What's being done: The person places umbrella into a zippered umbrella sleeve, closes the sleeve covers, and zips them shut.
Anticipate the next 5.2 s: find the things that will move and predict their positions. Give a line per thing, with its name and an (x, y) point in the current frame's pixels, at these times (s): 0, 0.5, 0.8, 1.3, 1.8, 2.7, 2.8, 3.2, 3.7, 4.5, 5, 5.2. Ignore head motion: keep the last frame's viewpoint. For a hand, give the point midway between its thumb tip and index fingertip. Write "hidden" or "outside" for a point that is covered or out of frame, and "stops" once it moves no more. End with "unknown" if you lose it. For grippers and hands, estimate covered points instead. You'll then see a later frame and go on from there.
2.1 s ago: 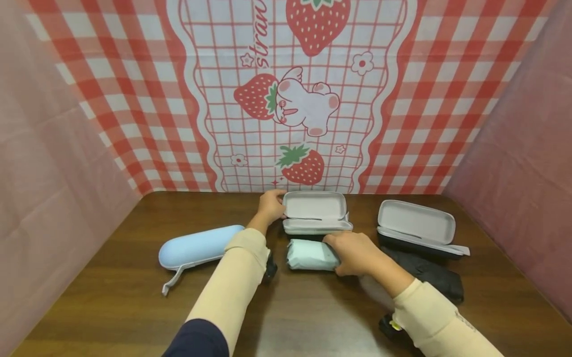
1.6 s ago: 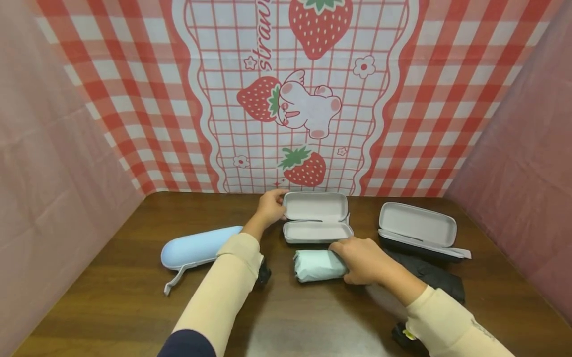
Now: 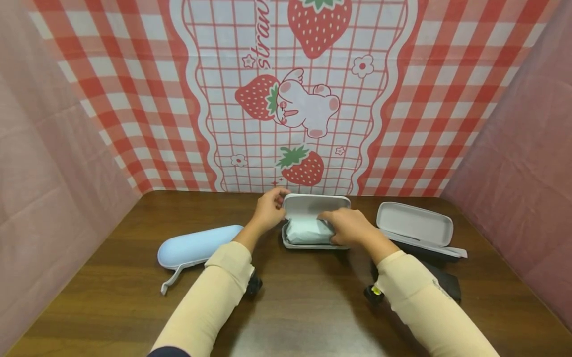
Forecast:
mint green zippered case: (316, 222) (319, 223) (319, 224) (319, 224) (319, 223) (318, 224) (318, 224) (318, 224) (318, 224) (318, 229) (318, 233) (317, 235)
left hand: (291, 203) (292, 203) (292, 202) (296, 199) (298, 195) (298, 196) (298, 196) (297, 197) (296, 199) (299, 208) (298, 222) (298, 224)
right hand: (329, 229) (324, 233) (326, 233) (356, 239) (360, 239) (360, 236) (359, 236) (359, 237) (360, 228) (350, 211) (349, 223) (348, 227)

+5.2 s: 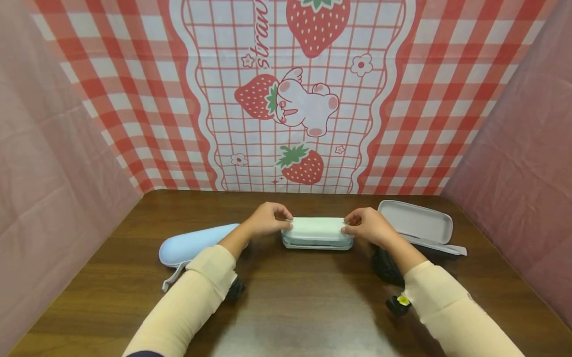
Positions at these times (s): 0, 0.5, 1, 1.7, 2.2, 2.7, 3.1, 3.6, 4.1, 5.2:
mint green zippered case: (317, 233) (317, 234) (318, 234) (318, 236) (319, 236) (320, 240) (320, 242) (318, 244) stops
left hand: (298, 223) (297, 231) (296, 237) (296, 241) (296, 243) (297, 246) (295, 245) (308, 230) (328, 224) (329, 229)
right hand: (347, 226) (347, 234) (347, 236) (348, 225) (338, 225) (339, 235) (342, 238) stops

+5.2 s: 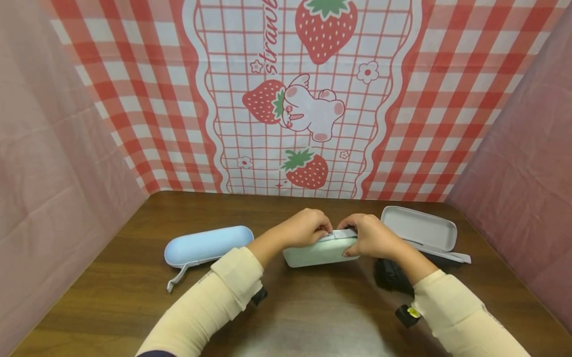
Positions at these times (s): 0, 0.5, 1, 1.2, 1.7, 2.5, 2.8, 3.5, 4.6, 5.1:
mint green zippered case: (321, 249) (323, 248) (330, 248) (331, 248) (333, 248) (333, 244) (333, 240) (330, 241) stops
left hand: (334, 233) (331, 232) (313, 231) (305, 230) (295, 233) (295, 239) (295, 235) (289, 235) (299, 250) (298, 241)
right hand: (346, 243) (347, 244) (354, 245) (355, 245) (358, 246) (356, 239) (343, 233) (337, 237) stops

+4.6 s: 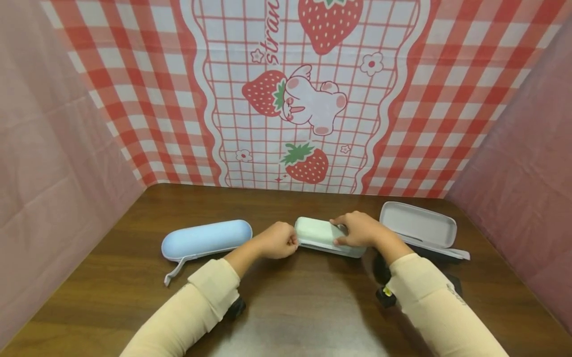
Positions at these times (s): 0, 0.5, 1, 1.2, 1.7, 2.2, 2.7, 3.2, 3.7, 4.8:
mint green zippered case: (330, 237) (327, 238) (327, 240) (326, 241) (324, 243) (324, 242) (322, 243) (314, 243) (320, 237) (321, 229)
left hand: (298, 245) (297, 236) (306, 244) (303, 242) (308, 250) (314, 260) (302, 249) (297, 237) (287, 231) (290, 235)
right hand: (336, 231) (333, 233) (331, 237) (332, 240) (333, 248) (333, 249) (330, 252) (325, 232) (329, 232) (326, 223)

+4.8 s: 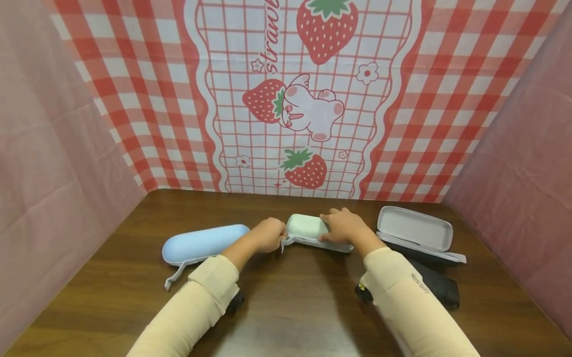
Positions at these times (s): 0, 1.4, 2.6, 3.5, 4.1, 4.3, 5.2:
black folded umbrella: (427, 281) (427, 281) (427, 281) (419, 275) (429, 294) (432, 298) (434, 296)
black zippered case with gray lining: (416, 236) (416, 236) (416, 236) (416, 236) (406, 242) stops
left hand: (289, 238) (297, 240) (363, 240) (390, 244) (382, 254) (379, 254) (378, 218)
right hand: (324, 227) (344, 236) (432, 252) (419, 280) (434, 295) stops

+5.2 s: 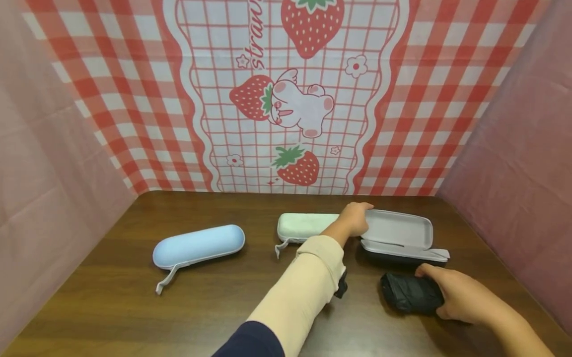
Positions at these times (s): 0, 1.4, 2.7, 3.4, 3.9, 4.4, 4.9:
black folded umbrella: (424, 295) (429, 295) (423, 263) (412, 259) (412, 255) (415, 260) (415, 260)
black zippered case with gray lining: (399, 239) (401, 242) (417, 248) (413, 247) (414, 247) (416, 248) (417, 254)
left hand: (372, 214) (375, 211) (388, 216) (388, 215) (387, 215) (393, 221) (401, 236)
right hand: (430, 294) (434, 294) (427, 259) (413, 256) (416, 254) (460, 235) (456, 236)

